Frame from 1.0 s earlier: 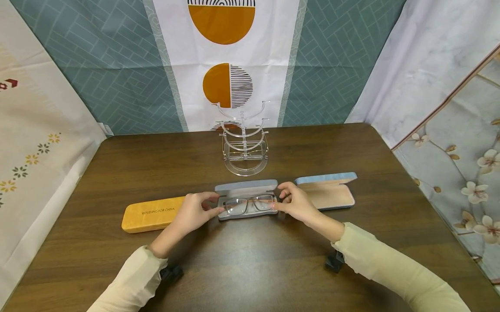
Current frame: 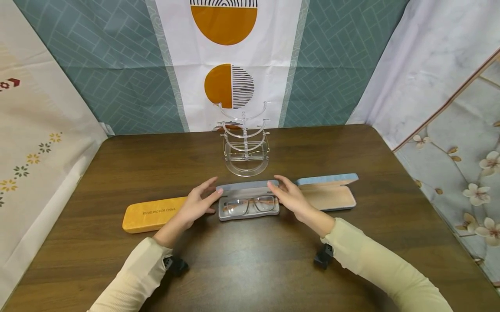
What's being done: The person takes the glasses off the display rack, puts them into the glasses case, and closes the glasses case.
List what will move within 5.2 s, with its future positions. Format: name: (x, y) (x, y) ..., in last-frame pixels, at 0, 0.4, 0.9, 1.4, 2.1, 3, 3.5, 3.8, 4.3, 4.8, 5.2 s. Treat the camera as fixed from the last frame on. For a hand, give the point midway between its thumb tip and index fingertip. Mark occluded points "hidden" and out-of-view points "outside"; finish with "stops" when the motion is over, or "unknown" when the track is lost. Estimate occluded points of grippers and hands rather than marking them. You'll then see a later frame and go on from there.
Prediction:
left hand: (217, 185) (222, 183) (226, 186) (228, 188) (228, 190) (227, 196) (228, 197) (228, 199) (228, 200) (229, 205) (229, 207)
right hand: (269, 179) (267, 178) (264, 182) (263, 183) (264, 185) (265, 191) (265, 193) (265, 193) (265, 195) stops

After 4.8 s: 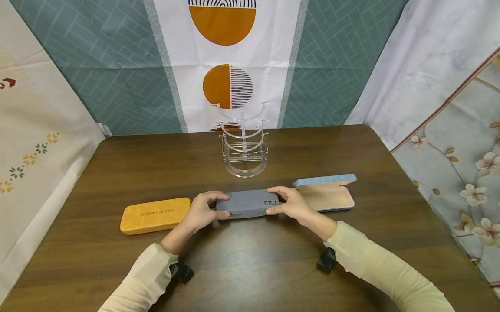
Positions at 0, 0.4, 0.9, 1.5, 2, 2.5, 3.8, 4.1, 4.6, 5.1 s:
left hand: (227, 206) (228, 208) (229, 207) (227, 210) (225, 212) (224, 207) (210, 172) (208, 162) (208, 149) (210, 145)
right hand: (264, 200) (264, 199) (264, 200) (266, 203) (267, 204) (268, 202) (271, 161) (270, 150) (266, 140) (263, 135)

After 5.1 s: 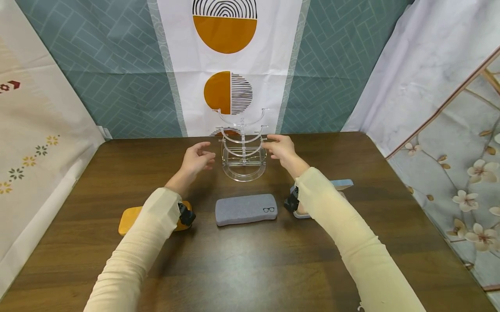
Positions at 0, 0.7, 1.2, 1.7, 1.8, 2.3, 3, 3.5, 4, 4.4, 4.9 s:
gold wire-framed glasses: (244, 163) (244, 163) (244, 163) (244, 163) (244, 163) (243, 163) (243, 164) (244, 167) (244, 171) (245, 177) (245, 183)
left hand: (210, 149) (217, 152) (220, 153) (219, 153) (220, 153) (218, 153) (217, 156) (217, 160) (217, 165) (217, 170) (215, 175)
right hand: (262, 139) (264, 150) (263, 152) (263, 152) (263, 151) (262, 150) (264, 153) (266, 155) (266, 161) (267, 166) (268, 171)

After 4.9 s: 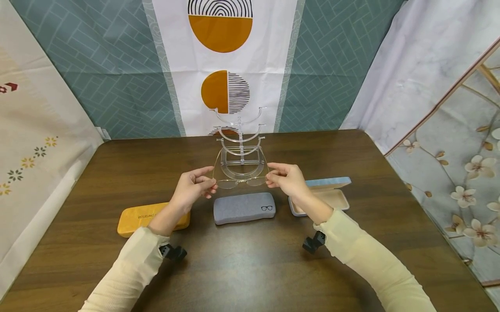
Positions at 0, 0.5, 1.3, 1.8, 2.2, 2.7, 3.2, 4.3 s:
gold wire-framed glasses: (241, 182) (241, 188) (243, 192) stops
left hand: (213, 174) (211, 180) (213, 187) (213, 190) stops
right hand: (265, 169) (264, 174) (267, 178) (266, 179) (266, 179) (266, 179) (267, 179) (266, 183)

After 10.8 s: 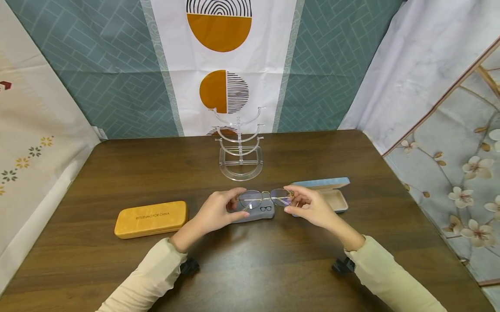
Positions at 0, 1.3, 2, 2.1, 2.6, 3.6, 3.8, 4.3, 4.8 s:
gold wire-framed glasses: (266, 198) (293, 201) (303, 200) (305, 199) (311, 199) (318, 199) stops
left hand: (245, 204) (272, 206) (281, 204) (282, 204) (289, 203) (296, 206) stops
right hand: (283, 199) (309, 201) (320, 202) (321, 201) (328, 201) (334, 200) stops

